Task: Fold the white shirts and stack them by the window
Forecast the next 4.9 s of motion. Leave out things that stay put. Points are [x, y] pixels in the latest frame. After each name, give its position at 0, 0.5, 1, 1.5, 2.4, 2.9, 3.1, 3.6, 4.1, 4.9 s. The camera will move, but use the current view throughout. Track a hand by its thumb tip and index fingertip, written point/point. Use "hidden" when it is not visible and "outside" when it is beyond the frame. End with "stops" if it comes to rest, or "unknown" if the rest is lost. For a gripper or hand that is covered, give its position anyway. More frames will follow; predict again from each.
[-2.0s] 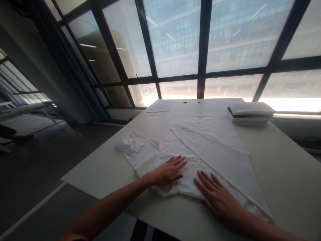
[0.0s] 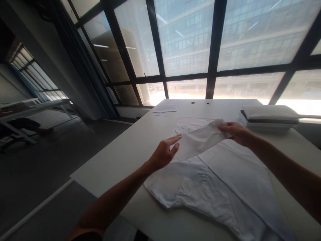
left hand: [180, 144]/[184, 137] [167, 139]/[170, 138] [168, 142]/[171, 141] [177, 164]/[179, 153] [177, 150]/[177, 141] [180, 152]/[181, 144] [171, 149]/[172, 142] [162, 195]/[169, 181] [178, 163]/[182, 154] [158, 171]/[163, 162]
right hand: [215, 128]/[216, 127] [234, 125]/[235, 126] [237, 120]/[239, 119] [234, 131]/[234, 131] [222, 132]/[224, 129] [220, 136]/[220, 131] [223, 136]/[224, 130] [224, 136]/[225, 130] [224, 132]/[224, 126] [224, 136]/[222, 131]

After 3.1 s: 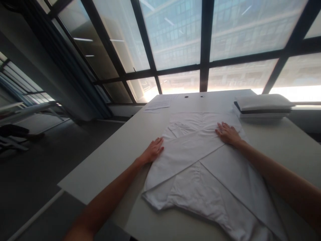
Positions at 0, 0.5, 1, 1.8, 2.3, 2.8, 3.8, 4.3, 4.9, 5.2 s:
left hand: [164, 148]/[165, 140] [154, 197]/[162, 181] [171, 162]/[175, 152] [150, 172]/[155, 163] [145, 190]/[150, 189] [144, 189]/[143, 193] [166, 148]/[170, 142] [168, 164]/[171, 152] [152, 165]/[162, 156] [175, 159]/[177, 148]

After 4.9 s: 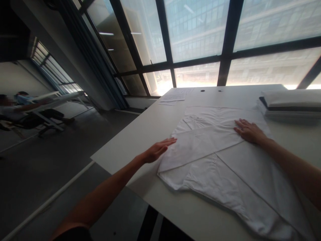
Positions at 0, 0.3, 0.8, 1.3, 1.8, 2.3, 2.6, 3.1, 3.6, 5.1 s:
left hand: [170, 149]/[179, 143] [190, 148]/[192, 139] [191, 153]/[195, 144] [189, 151]/[194, 142] [179, 138]/[177, 131] [193, 130]/[193, 125] [188, 128]/[185, 122] [173, 123]/[174, 121] [191, 137]/[192, 131] [191, 137]/[192, 130]
right hand: [235, 128]/[235, 122] [235, 128]/[236, 121] [218, 129]/[216, 122] [215, 131]/[216, 123] [234, 126]/[236, 119] [234, 126]/[235, 119] [234, 126]/[235, 119] [237, 123]/[238, 119] [237, 123]/[237, 119] [225, 130]/[225, 124]

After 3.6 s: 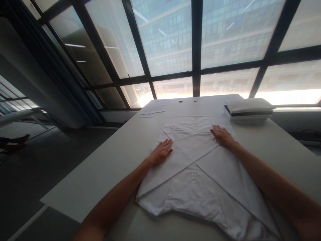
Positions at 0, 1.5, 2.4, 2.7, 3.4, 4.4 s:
left hand: [172, 150]/[174, 142] [172, 150]/[173, 142] [172, 149]/[172, 141] [168, 150]/[168, 141] [166, 146]/[166, 140] [158, 146]/[158, 140]
right hand: [211, 130]/[211, 126] [202, 138]/[202, 131] [229, 130]/[230, 127] [221, 141]/[221, 132] [210, 147]/[211, 137] [222, 144]/[227, 137]

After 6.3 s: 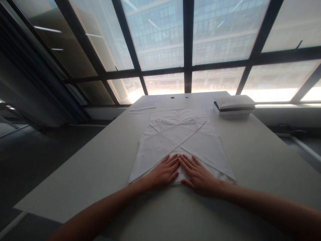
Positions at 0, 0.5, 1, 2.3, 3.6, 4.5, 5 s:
left hand: [180, 175]/[185, 160] [178, 155]/[181, 143] [192, 135]/[192, 129] [190, 137]/[192, 129] [165, 122]/[162, 120] [181, 134]/[181, 128] [182, 134]/[182, 128]
right hand: [181, 182]/[177, 159] [194, 158]/[191, 146] [198, 144]/[199, 136] [182, 127]/[177, 125] [188, 124]/[187, 119] [195, 119]/[197, 116] [192, 123]/[190, 118]

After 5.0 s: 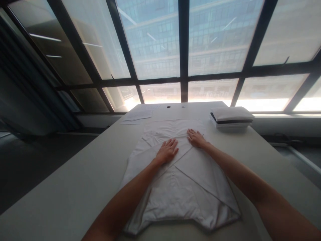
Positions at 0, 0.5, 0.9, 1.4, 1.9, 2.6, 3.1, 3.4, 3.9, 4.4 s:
white long-sleeved shirt: [176, 163] [176, 163] [176, 163] [176, 163] [176, 163] [174, 163] [175, 163] [175, 163] [168, 166] [168, 166]
right hand: [189, 137]/[187, 130] [194, 133]/[193, 129] [199, 136]/[199, 131] [207, 134]/[205, 131] [214, 143]/[213, 141] [214, 157]/[214, 153] [212, 152]/[214, 153] [206, 145]/[207, 145] [179, 148]/[180, 148] [172, 153]/[173, 157]

